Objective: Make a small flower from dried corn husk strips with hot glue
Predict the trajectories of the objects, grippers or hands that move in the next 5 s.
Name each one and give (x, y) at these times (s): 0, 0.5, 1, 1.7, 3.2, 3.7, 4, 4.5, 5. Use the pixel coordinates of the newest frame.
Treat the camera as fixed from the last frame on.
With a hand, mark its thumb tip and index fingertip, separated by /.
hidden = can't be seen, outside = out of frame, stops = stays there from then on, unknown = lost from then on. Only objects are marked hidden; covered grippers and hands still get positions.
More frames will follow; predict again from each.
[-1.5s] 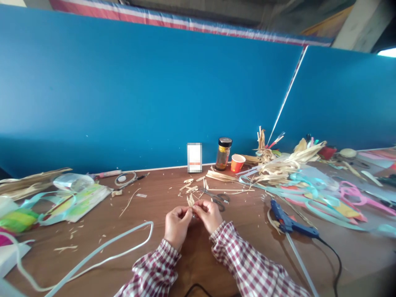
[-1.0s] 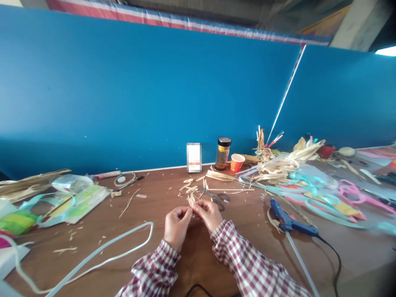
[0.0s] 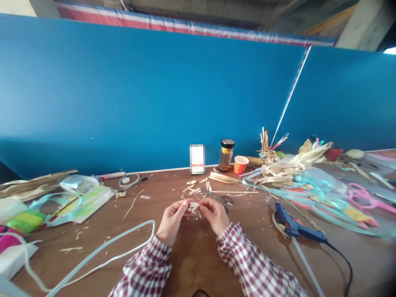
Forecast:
small corn husk flower: (194, 207) (194, 209) (194, 209) (196, 211) (194, 215) (194, 216) stops
left hand: (189, 202)/(193, 200) (191, 205)/(194, 202) (189, 204)/(192, 201) (195, 209)/(197, 207) (195, 208)/(195, 208) stops
right hand: (199, 205)/(198, 207) (199, 206)/(199, 208) (199, 205)/(200, 209) (200, 204)/(200, 210) (198, 207)/(199, 213) stops

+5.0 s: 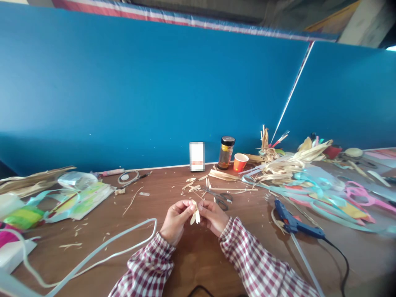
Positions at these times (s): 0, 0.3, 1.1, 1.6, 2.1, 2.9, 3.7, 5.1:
small corn husk flower: (196, 214) (195, 214) (195, 200) (195, 201) (197, 198) (198, 199) (191, 198) (199, 202)
left hand: (195, 206)/(195, 206) (196, 205)/(195, 205) (194, 205)/(190, 198) (194, 204)/(191, 200) (199, 207)/(199, 202) (199, 208)/(200, 207) (195, 205)/(196, 207) (207, 212)/(207, 215)
right hand: (199, 205)/(199, 212) (198, 205)/(199, 211) (199, 201)/(200, 205) (196, 205)/(197, 209) (198, 201)/(199, 206) (199, 204)/(199, 207) (196, 203)/(200, 197) (200, 199)/(203, 204)

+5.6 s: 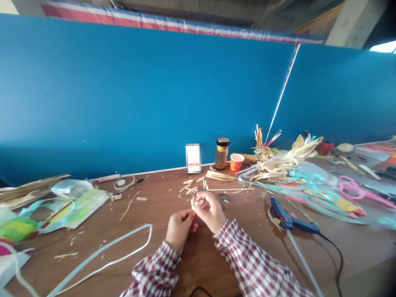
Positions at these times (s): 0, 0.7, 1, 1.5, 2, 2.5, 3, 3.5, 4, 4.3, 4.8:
right hand: (195, 206)/(197, 201) (196, 206)/(197, 205) (199, 204)/(198, 205) (196, 209)/(194, 210) (199, 207)/(196, 205) (198, 206)/(194, 205) (200, 206)/(197, 202) (200, 207)/(197, 207) stops

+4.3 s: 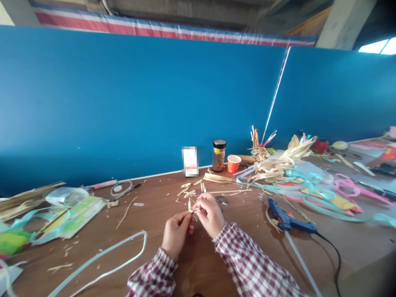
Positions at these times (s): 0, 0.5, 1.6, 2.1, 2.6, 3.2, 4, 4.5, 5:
right hand: (198, 209)/(194, 211) (197, 209)/(193, 210) (193, 210)/(192, 212) (193, 211)/(193, 210) (199, 205)/(197, 202) (193, 211)/(192, 211) stops

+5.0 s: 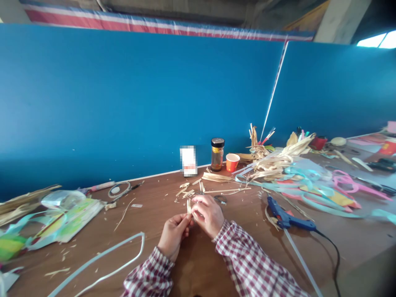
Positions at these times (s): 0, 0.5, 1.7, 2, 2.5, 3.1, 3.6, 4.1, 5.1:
small corn husk flower: (189, 207) (187, 207) (191, 211) (195, 217) (199, 224) (199, 221) (187, 205) stops
left hand: (193, 215)/(193, 222) (190, 213)/(190, 214) (190, 215)/(192, 218) (194, 219)/(196, 222) (195, 223)/(197, 229) (196, 221)/(198, 227) (189, 213)/(190, 215) stops
right hand: (195, 210)/(192, 213) (200, 207)/(195, 207) (201, 198)/(195, 200) (195, 211)/(191, 212) (194, 212)/(196, 220) (193, 214)/(197, 218) (199, 202)/(197, 200) (192, 208)/(193, 209) (192, 206)/(194, 208)

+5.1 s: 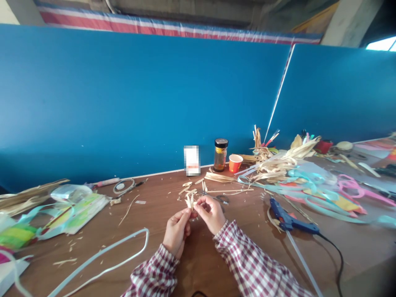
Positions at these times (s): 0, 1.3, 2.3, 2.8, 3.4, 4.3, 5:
blue hot glue gun: (285, 219) (285, 219) (293, 212) (267, 215) (226, 220) (220, 217) (221, 215)
right hand: (195, 205)/(197, 206) (197, 203)/(197, 203) (308, 224)/(296, 209) unknown

